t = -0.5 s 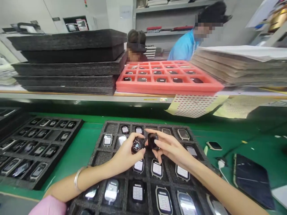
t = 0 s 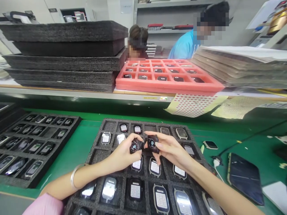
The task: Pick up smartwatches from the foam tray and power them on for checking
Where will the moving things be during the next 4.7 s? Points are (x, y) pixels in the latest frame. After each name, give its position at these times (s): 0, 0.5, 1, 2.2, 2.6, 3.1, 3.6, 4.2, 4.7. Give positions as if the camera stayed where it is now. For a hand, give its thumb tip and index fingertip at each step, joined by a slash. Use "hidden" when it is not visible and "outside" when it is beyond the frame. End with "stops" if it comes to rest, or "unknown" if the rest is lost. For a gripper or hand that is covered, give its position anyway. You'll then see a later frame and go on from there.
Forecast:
black smartwatch: (136, 146) (134, 144) (134, 143) (135, 139) (136, 140) (135, 140) (134, 142) stops
black smartwatch: (153, 143) (153, 143) (150, 143) (151, 142) (153, 143) (149, 140) (147, 145) (149, 147) (149, 148)
left hand: (140, 151)/(143, 142) (138, 148)/(142, 139) (139, 147)/(142, 136) (140, 144)/(140, 132) (136, 141)/(141, 132) (140, 146)/(141, 134) (140, 148)/(141, 137) stops
right hand: (156, 144)/(146, 132) (156, 144)/(146, 133) (153, 144)/(144, 131) (152, 138)/(144, 131) (153, 140)/(146, 130) (153, 142)/(146, 130) (149, 146)/(141, 133) (150, 150)/(142, 138) (149, 150)/(141, 137)

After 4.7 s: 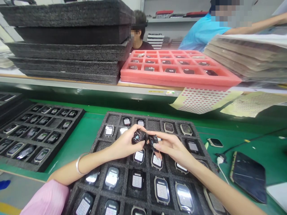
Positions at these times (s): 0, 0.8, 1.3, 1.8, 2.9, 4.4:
black smartwatch: (153, 142) (156, 140) (155, 140) (156, 139) (156, 138) (153, 128)
left hand: (143, 142)/(146, 132) (142, 142)/(146, 133) (143, 141)/(146, 132) (142, 142)/(144, 134) (140, 137)/(144, 126) (145, 130)/(144, 126)
right hand: (154, 144)/(146, 131) (155, 142)/(148, 130) (154, 141)/(147, 130) (156, 142)/(149, 130) (157, 136)/(150, 125) (165, 119)/(163, 118)

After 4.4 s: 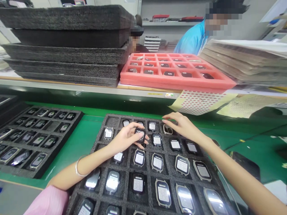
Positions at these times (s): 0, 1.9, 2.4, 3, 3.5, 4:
black smartwatch: (140, 136) (145, 149) (144, 149) (144, 149) (144, 144) (143, 143)
silver smartwatch: (168, 130) (169, 153) (172, 158) (168, 152) (163, 147) (162, 147)
left hand: (146, 133)/(144, 129) (151, 154)/(152, 144) unknown
right hand: (164, 122)/(162, 120) (177, 159)/(159, 141) (184, 171)/(159, 144) (176, 160)/(159, 140) (166, 150)/(156, 136) (167, 146)/(156, 134)

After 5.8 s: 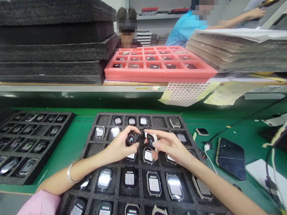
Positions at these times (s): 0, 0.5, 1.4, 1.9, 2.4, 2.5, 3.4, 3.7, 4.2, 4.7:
left hand: (137, 143)/(139, 134) (137, 145)/(140, 135) (137, 141)/(139, 133) (137, 140)/(138, 132) (135, 138)/(141, 129) (136, 138)/(142, 130) (137, 145)/(140, 135) stops
right hand: (153, 144)/(144, 130) (152, 144)/(143, 131) (151, 144)/(143, 132) (152, 141)/(145, 130) (151, 136)/(145, 127) (151, 136)/(145, 127) (151, 144)/(143, 132) stops

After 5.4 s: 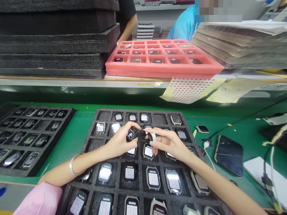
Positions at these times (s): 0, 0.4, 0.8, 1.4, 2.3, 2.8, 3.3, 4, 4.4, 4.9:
left hand: (137, 139)/(140, 130) (137, 134)/(140, 123) (137, 135)/(143, 126) (140, 140)/(142, 130) (139, 141)/(142, 131) (139, 142)/(143, 131) (138, 142)/(142, 133) (138, 141)/(141, 133) (138, 141)/(140, 133) (140, 139)/(141, 127)
right hand: (151, 143)/(143, 130) (152, 135)/(144, 126) (153, 134)/(147, 124) (152, 135)/(145, 125) (150, 142)/(143, 129) (149, 141)/(142, 129) (148, 142)/(142, 130) (149, 141)/(142, 129) (149, 140)/(143, 128) (153, 135)/(145, 125)

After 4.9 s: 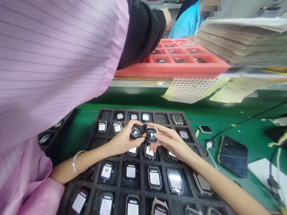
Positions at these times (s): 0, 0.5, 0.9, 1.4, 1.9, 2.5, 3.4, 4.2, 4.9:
silver smartwatch: (152, 135) (158, 132) (158, 132) (159, 129) (165, 116) stops
silver smartwatch: (178, 119) (178, 119) (178, 119) (178, 119) (178, 119) (178, 119) (153, 128) (152, 132) (151, 133)
left hand: (142, 138)/(142, 126) (139, 133)/(145, 126) (139, 134)/(145, 127) (141, 136)/(144, 125) (144, 130)/(143, 125) (143, 137)/(142, 124) (139, 134)/(140, 122) (138, 138)/(144, 127) (138, 137)/(143, 124)
right hand: (155, 134)/(147, 124) (157, 132)/(150, 120) (156, 132)/(150, 120) (156, 137)/(153, 119) (168, 116)/(168, 111) (172, 118)/(177, 119) (155, 129)/(149, 119) (155, 134)/(146, 122) (154, 137)/(144, 121)

